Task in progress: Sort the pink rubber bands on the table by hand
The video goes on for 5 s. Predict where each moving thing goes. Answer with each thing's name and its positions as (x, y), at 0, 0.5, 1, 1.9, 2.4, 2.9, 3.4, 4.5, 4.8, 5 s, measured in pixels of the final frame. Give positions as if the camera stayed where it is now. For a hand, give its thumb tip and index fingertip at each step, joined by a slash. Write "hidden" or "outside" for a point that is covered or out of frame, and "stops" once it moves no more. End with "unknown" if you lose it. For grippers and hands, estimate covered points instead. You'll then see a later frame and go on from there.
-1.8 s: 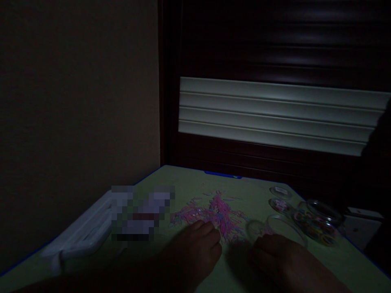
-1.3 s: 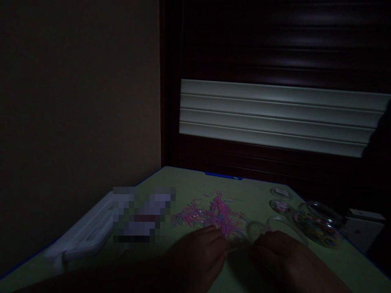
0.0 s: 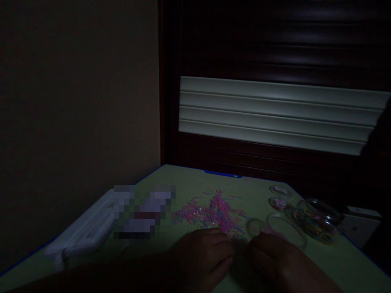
pink rubber band: (242, 249) (256, 229) (281, 217) hidden hidden hidden hidden hidden hidden hidden
left hand: (231, 261)/(230, 270) (229, 260)/(231, 270) (229, 261)/(230, 272) (229, 261)/(230, 272) (229, 259)/(227, 268) (234, 270)/(228, 265) (226, 260)/(225, 263) (229, 243)/(233, 251) (231, 252)/(234, 259) (230, 255)/(234, 260)
right hand: (252, 258)/(247, 267) (280, 245)/(257, 238) (305, 233)/(280, 215) (301, 232)/(278, 215) (262, 260)/(255, 271) (261, 262)/(253, 276) (262, 262)/(251, 272) (253, 258)/(247, 258) (258, 262)/(248, 261) (264, 258)/(250, 260)

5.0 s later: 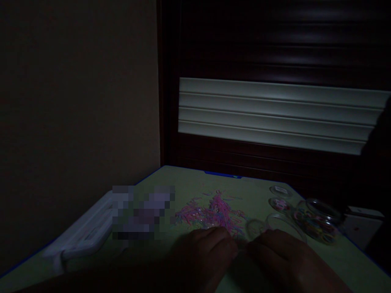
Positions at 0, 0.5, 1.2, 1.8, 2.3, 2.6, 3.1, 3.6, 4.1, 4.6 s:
pink rubber band: (242, 248) (245, 248) (271, 224) (279, 224) hidden hidden hidden hidden hidden hidden
left hand: (230, 257)/(234, 262) (231, 257)/(231, 267) (229, 254)/(229, 262) (227, 254)/(228, 260) (228, 254)/(228, 261) (227, 254)/(228, 261) (228, 254)/(230, 259) (230, 255)/(229, 256) (229, 247)/(226, 258) (225, 250)/(232, 253)
right hand: (264, 260)/(249, 261) (267, 256)/(254, 264) (293, 237)/(275, 231) (304, 236)/(279, 221) (304, 234)/(277, 221) (301, 234)/(278, 222) (271, 242)/(258, 246) (273, 245)/(258, 249) (271, 242)/(255, 244) (272, 245)/(257, 248)

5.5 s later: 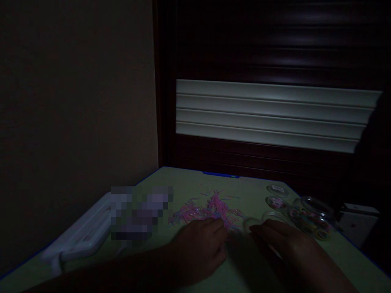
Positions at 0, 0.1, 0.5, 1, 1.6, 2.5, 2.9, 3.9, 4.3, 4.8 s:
pink rubber band: hidden hidden hidden (237, 238) (240, 244) (267, 221) (277, 221) hidden hidden hidden
left hand: (219, 244)/(223, 246) (217, 245)/(222, 246) (216, 240)/(221, 239) (229, 240)/(233, 246) (231, 251)/(235, 257) (230, 251)/(231, 255) (228, 251)/(228, 257) (224, 245)/(227, 250) (224, 243)/(229, 247) (225, 243)/(226, 247)
right hand: (265, 241)/(252, 245) (265, 241)/(252, 246) (265, 240)/(254, 247) (263, 239)/(248, 238) (268, 251)/(251, 258) (288, 232)/(269, 225) (302, 237)/(277, 219) (274, 234)/(256, 228) (264, 250)/(251, 259) (263, 261)/(252, 272)

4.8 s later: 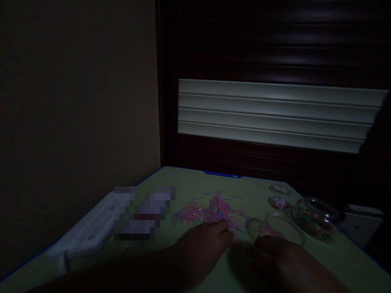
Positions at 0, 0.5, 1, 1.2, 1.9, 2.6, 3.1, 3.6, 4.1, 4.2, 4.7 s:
pink rubber band: hidden hidden hidden hidden (243, 238) (245, 240) (245, 238) (279, 218) hidden hidden hidden
left hand: (228, 243)/(229, 248) (226, 243)/(228, 248) (227, 243)/(229, 248) (228, 242)/(229, 246) (232, 248)/(235, 247) (232, 250)/(235, 250) (232, 248)/(232, 251) (229, 250)/(227, 254) (229, 249)/(227, 254) (228, 249)/(227, 253) (227, 245)/(226, 249)
right hand: (266, 262)/(256, 273) (265, 261)/(255, 270) (265, 256)/(254, 263) (267, 245)/(256, 253) (266, 248)/(253, 258) (265, 250)/(255, 261) (271, 250)/(255, 256) (304, 233)/(279, 217) (309, 237)/(283, 225) (308, 237)/(283, 226) (309, 239)/(282, 228)

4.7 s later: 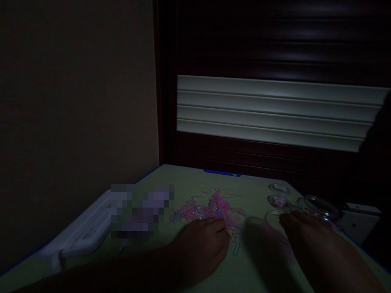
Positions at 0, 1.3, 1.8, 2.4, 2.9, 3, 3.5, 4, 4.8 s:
left hand: (226, 244)/(225, 247) (224, 239)/(225, 242) (222, 241)/(228, 240) (222, 242)/(226, 244) (226, 243)/(225, 241) (225, 241)/(225, 240) (223, 236)/(225, 242) (223, 240)/(224, 246) (225, 237)/(231, 243)
right hand: (309, 238)/(281, 226) (270, 247)/(257, 256) (271, 247)/(256, 255) (270, 249)/(257, 256) (271, 250)/(256, 255) (269, 248)/(256, 255) (271, 249)/(257, 255) (274, 251)/(259, 258) (271, 249)/(259, 256)

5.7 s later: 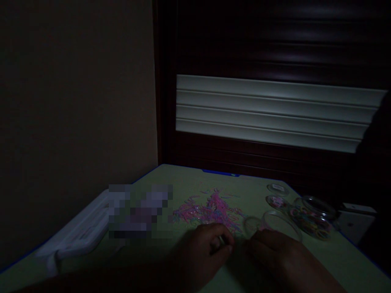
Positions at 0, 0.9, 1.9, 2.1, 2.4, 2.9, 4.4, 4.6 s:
pink rubber band: (239, 243) (264, 222) (279, 220) hidden hidden hidden hidden hidden
left hand: (229, 251)/(231, 252) (233, 252)/(233, 258) (232, 251)/(232, 257) (232, 250)/(231, 256) (232, 249)/(231, 255) (220, 230)/(225, 235) (226, 244)/(227, 249) (223, 247)/(226, 249)
right hand: (260, 255)/(247, 261) (290, 238)/(265, 226) (302, 229)/(279, 220) (303, 229)/(280, 220) (300, 233)/(275, 221) (272, 240)/(256, 244) (259, 255)/(255, 270) (264, 260)/(255, 272)

